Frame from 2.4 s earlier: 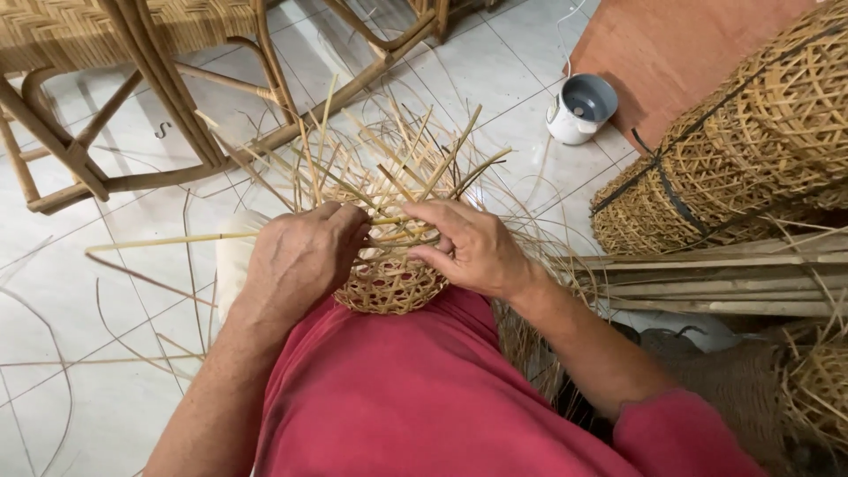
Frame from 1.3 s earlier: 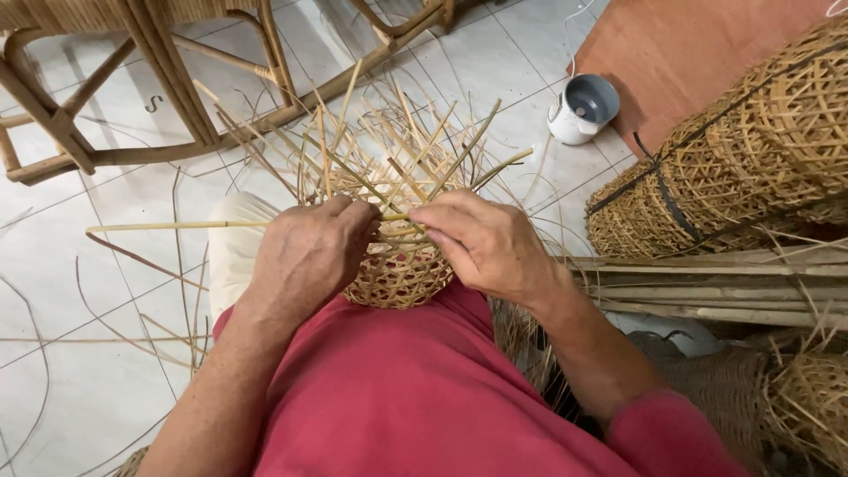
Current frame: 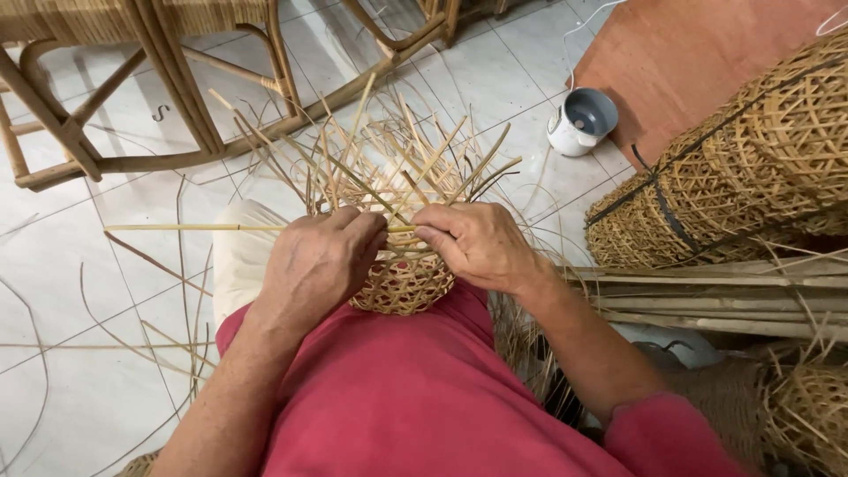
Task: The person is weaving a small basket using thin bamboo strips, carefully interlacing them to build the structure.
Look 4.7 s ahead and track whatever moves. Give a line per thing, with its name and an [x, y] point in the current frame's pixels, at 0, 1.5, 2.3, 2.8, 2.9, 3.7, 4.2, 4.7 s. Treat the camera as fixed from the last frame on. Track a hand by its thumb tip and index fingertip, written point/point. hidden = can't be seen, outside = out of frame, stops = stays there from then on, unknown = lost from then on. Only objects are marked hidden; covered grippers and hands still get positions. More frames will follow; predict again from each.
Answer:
left hand: [375, 227]/[377, 230] [346, 180]/[358, 179] [397, 197]/[379, 195] [341, 195]/[330, 206] [328, 195]/[317, 208] [366, 181]/[363, 197] [343, 216]/[354, 206] [342, 248]/[347, 232]

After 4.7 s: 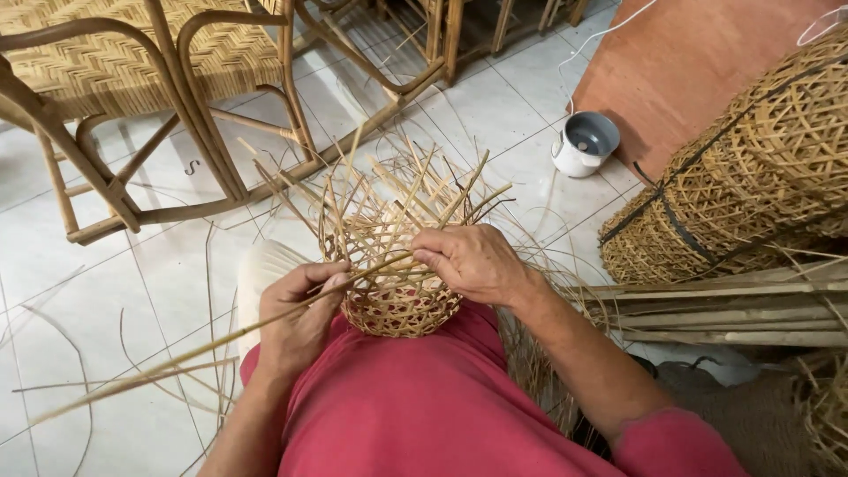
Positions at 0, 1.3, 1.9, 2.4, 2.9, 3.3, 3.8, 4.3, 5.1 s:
left hand: [347, 276]/[350, 261] [401, 268]/[397, 233] [403, 237]/[406, 237] [395, 248]/[394, 244] [384, 259]/[392, 222] [392, 267]/[396, 244] [390, 262]/[387, 265] [391, 258]/[386, 258] [363, 248]/[365, 245]
right hand: [419, 249]/[409, 252] [416, 253]/[416, 251] [421, 244]/[423, 257] [422, 246]/[429, 260] [423, 242]/[431, 258] [423, 246]/[425, 253] [419, 248]/[428, 265] [414, 252]/[411, 248] [433, 270]/[449, 218]

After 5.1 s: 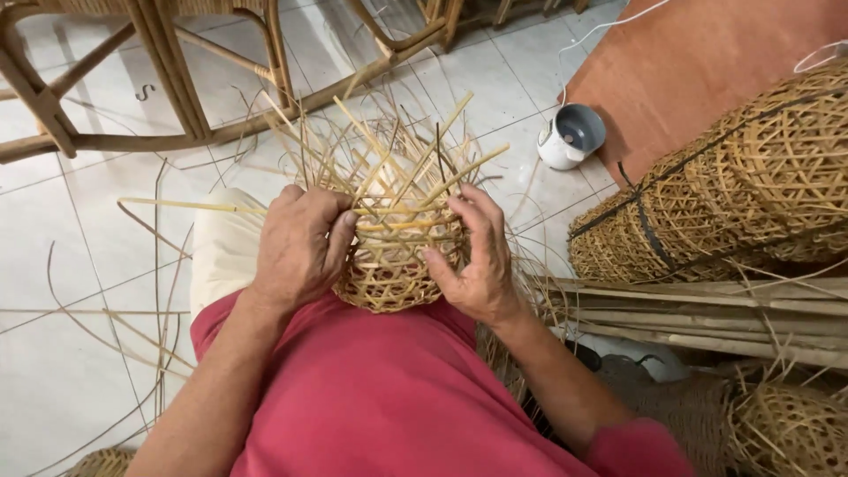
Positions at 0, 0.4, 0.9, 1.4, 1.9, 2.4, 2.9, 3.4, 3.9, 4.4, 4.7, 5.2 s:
small woven bamboo basket: [395, 249] [392, 252] [395, 255] [403, 256] [396, 253] [396, 256] [397, 247] [383, 249] [383, 247] [386, 240] [398, 238] [393, 230]
left hand: [352, 215]/[353, 212] [348, 217]/[344, 214] [352, 222]/[352, 220] [380, 253]/[355, 227] [385, 254]/[357, 225] [387, 247]/[356, 227] [380, 267]/[346, 228] [361, 267]/[323, 225] [362, 254]/[321, 224] [361, 261]/[324, 195] [363, 257]/[327, 183] [377, 247]/[368, 188]
right hand: [425, 249]/[451, 196] [423, 255]/[431, 211] [429, 264]/[423, 234] [465, 263]/[461, 234] [439, 249]/[445, 223] [436, 245]/[443, 228] [453, 253]/[475, 220] [418, 257]/[458, 193] [418, 249]/[437, 207] [422, 255]/[446, 216] [427, 250]/[453, 209] [412, 260]/[436, 212]

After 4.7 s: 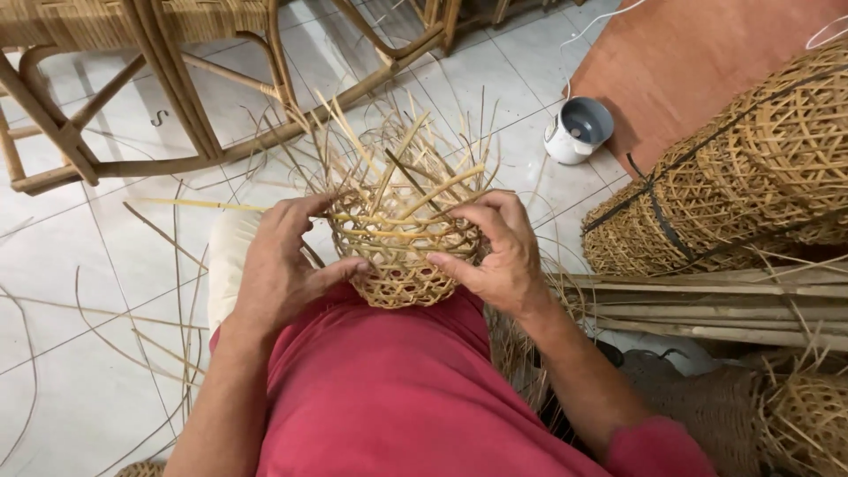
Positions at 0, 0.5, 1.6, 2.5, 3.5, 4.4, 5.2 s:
small woven bamboo basket: [401, 244] [396, 236] [391, 242] [386, 234] [406, 249] [404, 243] [394, 234]
left hand: [368, 265]/[329, 195] [381, 254]/[368, 197] [383, 235]/[345, 225] [364, 237]/[326, 192] [395, 268]/[371, 234] [395, 252]/[374, 228] [366, 249]/[348, 204]
right hand: [431, 254]/[454, 212] [417, 265]/[438, 217] [418, 245]/[434, 220] [430, 245]/[445, 198] [428, 268]/[423, 216] [426, 247]/[422, 221] [429, 252]/[449, 204]

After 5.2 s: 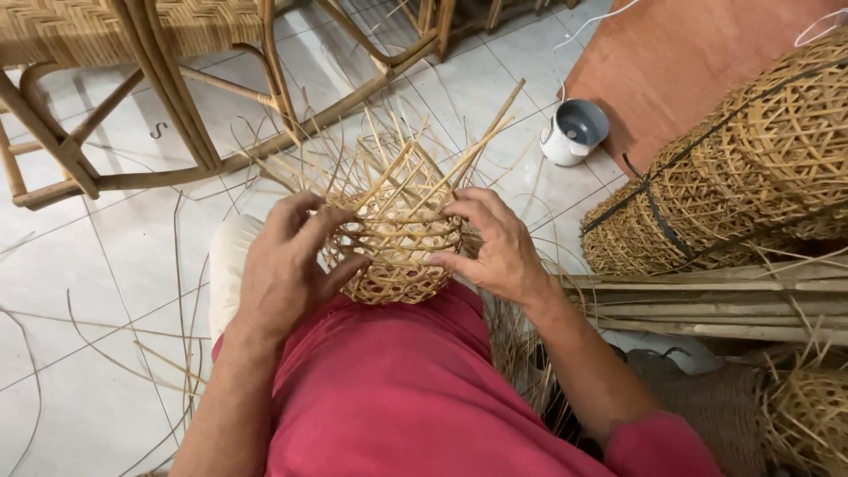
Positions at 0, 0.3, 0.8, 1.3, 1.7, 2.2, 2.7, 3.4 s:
left hand: [366, 255]/[347, 212] [389, 261]/[381, 215] [393, 264]/[358, 222] [396, 269]/[365, 224] [383, 273]/[345, 196] [374, 268]/[326, 197] [390, 265]/[362, 215] [389, 268]/[359, 223]
right hand: [429, 257]/[447, 210] [419, 264]/[434, 223] [416, 253]/[432, 232] [420, 256]/[437, 239] [420, 247]/[436, 203] [413, 270]/[427, 217] [414, 271]/[427, 221] [408, 260]/[431, 229]

